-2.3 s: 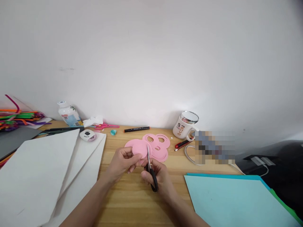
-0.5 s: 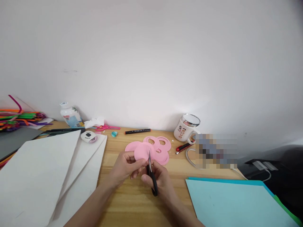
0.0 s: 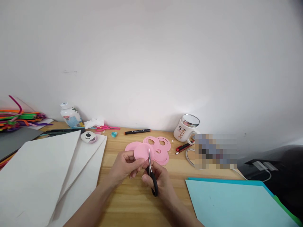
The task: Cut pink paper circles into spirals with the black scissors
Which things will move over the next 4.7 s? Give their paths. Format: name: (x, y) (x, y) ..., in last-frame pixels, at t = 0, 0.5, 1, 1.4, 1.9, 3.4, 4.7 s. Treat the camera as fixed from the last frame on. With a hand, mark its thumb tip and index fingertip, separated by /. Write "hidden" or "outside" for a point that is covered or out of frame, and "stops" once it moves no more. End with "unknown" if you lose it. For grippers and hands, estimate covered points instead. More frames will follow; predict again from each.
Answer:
left hand: (145, 159)/(144, 166) (144, 158)/(141, 164) (144, 157)/(138, 164) (144, 157)/(141, 165) (147, 160)/(145, 166) (144, 157)/(139, 164) (145, 159)/(141, 167)

